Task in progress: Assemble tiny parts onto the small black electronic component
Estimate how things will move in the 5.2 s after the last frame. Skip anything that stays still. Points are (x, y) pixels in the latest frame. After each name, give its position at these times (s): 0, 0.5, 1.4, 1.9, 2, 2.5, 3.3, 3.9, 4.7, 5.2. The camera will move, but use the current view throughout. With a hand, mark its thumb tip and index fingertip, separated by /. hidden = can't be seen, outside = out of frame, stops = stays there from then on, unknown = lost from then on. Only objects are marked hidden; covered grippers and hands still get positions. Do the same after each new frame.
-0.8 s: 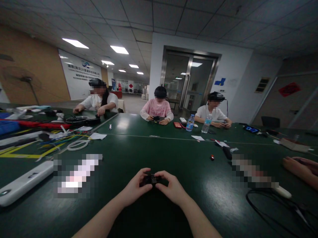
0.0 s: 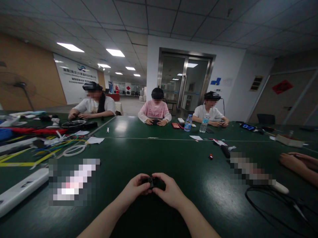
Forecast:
tiny metallic part: (152, 183) (152, 181) (152, 182) (152, 183) (152, 183) (153, 185) (153, 186) (152, 187) (162, 177) (177, 164)
left hand: (151, 184)/(150, 179) (151, 190)/(148, 170) (152, 191)/(151, 179) (152, 192)/(151, 178) (151, 191)/(152, 178) (152, 191)/(151, 180) (149, 192)/(151, 180) (147, 194)/(150, 180) stops
right hand: (154, 190)/(152, 175) (155, 187)/(153, 175) (155, 190)/(152, 175) (154, 190)/(151, 177) (154, 189)/(151, 178) (154, 190)/(151, 183) (155, 191)/(152, 185) (153, 193)/(152, 187) (161, 180)/(161, 175) (177, 167)/(176, 162)

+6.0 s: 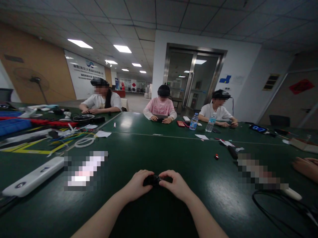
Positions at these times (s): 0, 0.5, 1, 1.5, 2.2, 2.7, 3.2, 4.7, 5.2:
tiny metallic part: (160, 179) (156, 180) (157, 177) (156, 178) (154, 178) (154, 180) (153, 181) (178, 165) (173, 168)
left hand: (151, 187)/(155, 175) (151, 186)/(155, 175) (155, 180)/(154, 166) (156, 178)/(156, 173) (146, 164)/(156, 172) (146, 165)/(158, 169) (148, 169)/(156, 170) (145, 164)/(157, 171) (145, 164)/(158, 173)
right hand: (160, 183)/(159, 178) (158, 189)/(155, 176) (161, 181)/(158, 176) (159, 183)/(156, 174) (158, 184)/(154, 174) (158, 185)/(154, 174) (155, 187)/(152, 180) (178, 166)/(177, 164) (171, 171)/(171, 166)

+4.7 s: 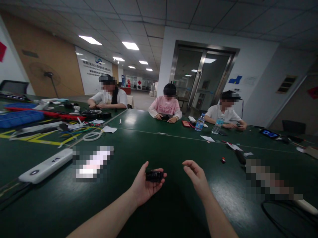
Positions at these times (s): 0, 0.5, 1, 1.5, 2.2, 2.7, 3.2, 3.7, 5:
tiny metallic part: (184, 165) (178, 168) (165, 178) (164, 178) (163, 177) (161, 181) (160, 181) (159, 179) (162, 176)
left hand: (150, 162)/(161, 169) (150, 161)/(163, 172) (152, 164)/(162, 174) (152, 165)/(157, 172) (160, 176)/(159, 166) (159, 187)/(161, 176) (156, 184)/(159, 173) (155, 183)/(157, 173) (153, 183)/(158, 172)
right hand: (184, 166)/(182, 165) (177, 171)/(176, 166) (165, 183)/(164, 178) (156, 188)/(154, 181) (163, 184)/(161, 171) (163, 187)/(160, 180) (162, 187)/(159, 180) (162, 185)/(159, 177) (163, 179)/(161, 174)

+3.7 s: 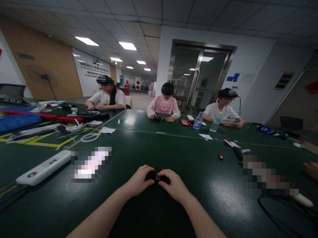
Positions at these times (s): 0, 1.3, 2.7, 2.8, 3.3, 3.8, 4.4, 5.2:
tiny metallic part: (158, 178) (160, 174) (176, 164) (175, 164) (171, 168) (163, 173) (158, 175) hidden
right hand: (161, 183)/(157, 175) (161, 178)/(159, 173) (176, 166)/(175, 163) (176, 167)/(175, 162) (171, 170)/(171, 166) (165, 177)/(163, 171) (159, 180)/(157, 175) (157, 182)/(155, 176)

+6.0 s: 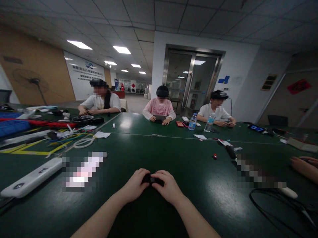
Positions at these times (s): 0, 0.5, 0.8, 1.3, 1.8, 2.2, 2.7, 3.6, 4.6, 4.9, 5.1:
tiny metallic part: hidden hidden hidden hidden (152, 180) (153, 181) (154, 181) (153, 181) (165, 171) (170, 168) (174, 166)
right hand: (154, 185)/(151, 177) (155, 186)/(150, 180) (155, 185)/(150, 181) (154, 186)/(151, 178) (154, 186)/(152, 174) (154, 186)/(152, 175) (153, 186)/(152, 176) (154, 186)/(152, 180) (165, 173)/(164, 169) (169, 170)/(169, 167) (173, 168)/(173, 166)

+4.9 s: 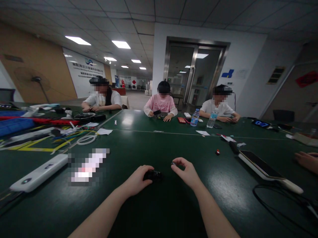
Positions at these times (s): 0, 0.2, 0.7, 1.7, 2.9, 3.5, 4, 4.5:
tiny metallic part: (173, 163) (176, 161) (179, 161) (164, 173) (157, 173) (157, 172) (157, 177) (158, 177)
right hand: (172, 166)/(172, 163) (176, 164)/(175, 161) (178, 163)/(178, 161) (165, 176)/(164, 173) (160, 178)/(157, 169) (162, 176)/(157, 170) (157, 182)/(156, 174) (158, 181)/(157, 175)

